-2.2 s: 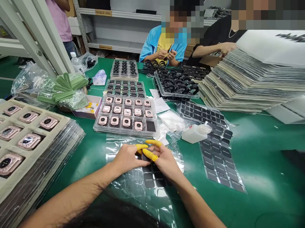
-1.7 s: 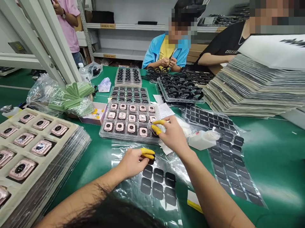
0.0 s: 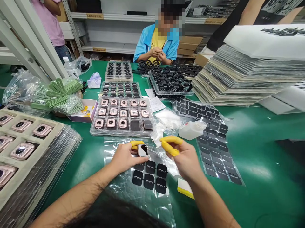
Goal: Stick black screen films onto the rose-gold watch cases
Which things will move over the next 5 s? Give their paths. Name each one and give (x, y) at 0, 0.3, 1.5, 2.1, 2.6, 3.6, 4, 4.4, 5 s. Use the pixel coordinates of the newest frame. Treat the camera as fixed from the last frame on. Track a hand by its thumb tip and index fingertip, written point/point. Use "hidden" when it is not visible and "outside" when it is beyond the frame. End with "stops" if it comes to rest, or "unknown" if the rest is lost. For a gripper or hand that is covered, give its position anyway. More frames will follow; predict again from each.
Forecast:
rose-gold watch case: (142, 151) (143, 153) (143, 152) (142, 152) (142, 152) (148, 160) (149, 162) (150, 164) (144, 152)
white wiping cloth: (158, 135) (158, 135) (149, 151) (143, 150) (143, 147) hidden hidden hidden (160, 134)
clear sheet of black films: (150, 175) (150, 175) (150, 175) (150, 175) (150, 175) (150, 175) (158, 162) (160, 165) (146, 160)
black screen film: hidden hidden hidden hidden hidden hidden hidden (161, 147) (148, 150)
left hand: (149, 160)/(145, 146) (149, 163)/(146, 148) (148, 163)/(146, 148) (146, 162)/(145, 146) (145, 161)/(145, 147) (150, 166)/(151, 158) (151, 168)/(153, 158) (154, 175)/(154, 158) (147, 161)/(145, 146)
right hand: (156, 142)/(156, 142) (157, 145)/(163, 144) (151, 149)/(145, 151) (150, 149)/(145, 151) (148, 148)/(142, 149) (156, 145)/(151, 142) (161, 145)/(154, 145) (160, 145)/(154, 143) (146, 150)/(149, 150)

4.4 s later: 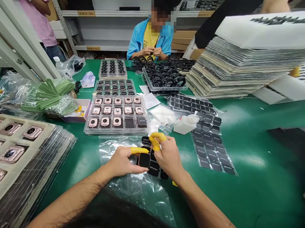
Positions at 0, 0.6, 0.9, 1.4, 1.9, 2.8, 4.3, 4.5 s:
rose-gold watch case: (144, 160) (139, 149) (139, 149) (138, 150) (139, 150) (139, 150) hidden (129, 123)
rose-gold watch case: (117, 121) (117, 121) (117, 121) (117, 121) (117, 121) (117, 121) (115, 123) (132, 137)
clear sheet of black films: (153, 161) (141, 158) stops
black screen film: (154, 143) (141, 147) (140, 148) (139, 149) (139, 150) (139, 150) hidden (129, 123)
left hand: (149, 171)/(148, 154) (142, 157)/(140, 142) (141, 158)/(140, 142) (140, 158)/(140, 143) (141, 158)/(140, 143) (141, 158)/(141, 144) (142, 158)/(147, 154) (145, 161)/(142, 143)
right hand: (154, 140)/(148, 139) (139, 146)/(143, 146) (140, 144)/(143, 144) (137, 148)/(141, 144) (136, 147)/(143, 146) (137, 147)/(141, 143) (106, 123)/(117, 121) (124, 137)/(134, 133)

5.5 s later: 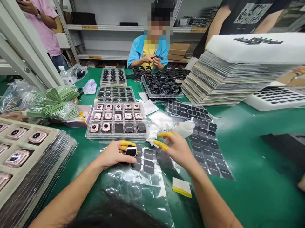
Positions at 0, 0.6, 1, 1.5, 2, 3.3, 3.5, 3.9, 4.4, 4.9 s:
rose-gold watch case: (131, 151) (137, 153) (133, 157) (137, 155) (139, 156) (136, 150) (135, 150) (133, 147) (140, 156) (140, 155)
white wiping cloth: (152, 135) (153, 134) (131, 157) (135, 157) (152, 134) stops
black screen film: hidden hidden hidden hidden hidden (153, 143) (152, 146) (151, 141) (139, 155) (140, 155)
left hand: (139, 163)/(137, 148) (142, 164)/(141, 148) (141, 165)/(142, 151) (142, 164)/(142, 148) (143, 161)/(143, 151) (139, 157)/(136, 144) (139, 156)/(136, 143) (139, 155)/(135, 141) (142, 164)/(142, 149) (141, 164)/(142, 150)
right hand: (153, 141)/(155, 140) (151, 142)/(151, 142) (138, 154)/(133, 156) (136, 154)/(136, 159) (149, 146)/(150, 140) (148, 147)/(150, 142) (147, 149)/(149, 142) (148, 144)/(154, 146) (136, 152)/(143, 153) (137, 150)/(143, 152)

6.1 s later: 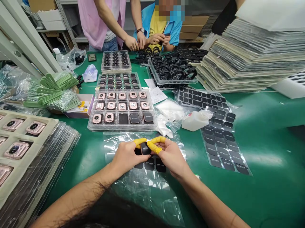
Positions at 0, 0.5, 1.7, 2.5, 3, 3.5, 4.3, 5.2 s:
rose-gold watch case: (145, 148) (146, 150) hidden (121, 119) stops
rose-gold watch case: (109, 118) (109, 118) (109, 118) (148, 147) (143, 147) stops
white wiping cloth: (163, 127) (163, 127) (163, 127) (163, 127) (163, 127) (163, 127) (162, 129) (151, 143)
black screen film: (146, 148) (146, 150) hidden (121, 118) stops
left hand: (146, 155)/(147, 143) (149, 157)/(147, 146) (146, 155)/(148, 147) (151, 157)/(143, 133) (148, 155)/(146, 137) (147, 157)/(144, 139) (147, 159)/(143, 141) (148, 157)/(145, 141)
right hand: (144, 143)/(149, 145) (144, 141)/(145, 138) (114, 118)/(115, 116) (142, 146)/(146, 136) (139, 143)/(142, 143) unknown

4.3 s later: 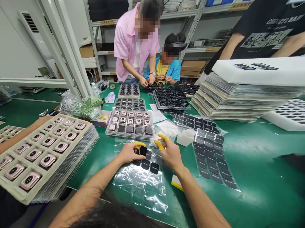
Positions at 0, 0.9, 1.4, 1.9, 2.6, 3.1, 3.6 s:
white wiping cloth: (160, 139) (151, 148) (149, 151) (153, 145) stops
left hand: (147, 160)/(146, 148) (148, 160)/(147, 149) (148, 160)/(148, 149) (150, 158)/(147, 148) (149, 153)/(144, 144) (152, 162)/(149, 150) (150, 162)/(150, 151)
right hand: (157, 141)/(156, 140) (149, 150)/(145, 150) (147, 149)/(144, 149) (153, 148)/(151, 143) (155, 146)/(155, 149) (146, 147)/(151, 151) (146, 148)/(150, 152)

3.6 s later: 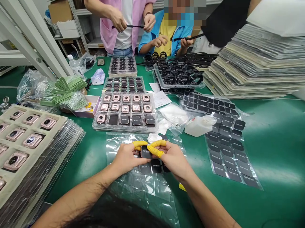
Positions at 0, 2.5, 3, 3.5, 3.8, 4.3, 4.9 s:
rose-gold watch case: (146, 152) hidden (113, 119) stops
rose-gold watch case: (101, 118) (100, 122) (145, 149) (145, 149) (144, 149) (144, 152) (149, 160)
white wiping cloth: (154, 137) (154, 137) (154, 137) (154, 137) (152, 139) (144, 153) (162, 137)
black screen film: (146, 152) hidden (113, 118) stops
right hand: (144, 147)/(149, 148) (97, 120)/(98, 119) (142, 147)/(147, 143) (159, 138)/(160, 139) (153, 138)/(152, 140) (143, 150)/(140, 152) (158, 149)/(148, 143)

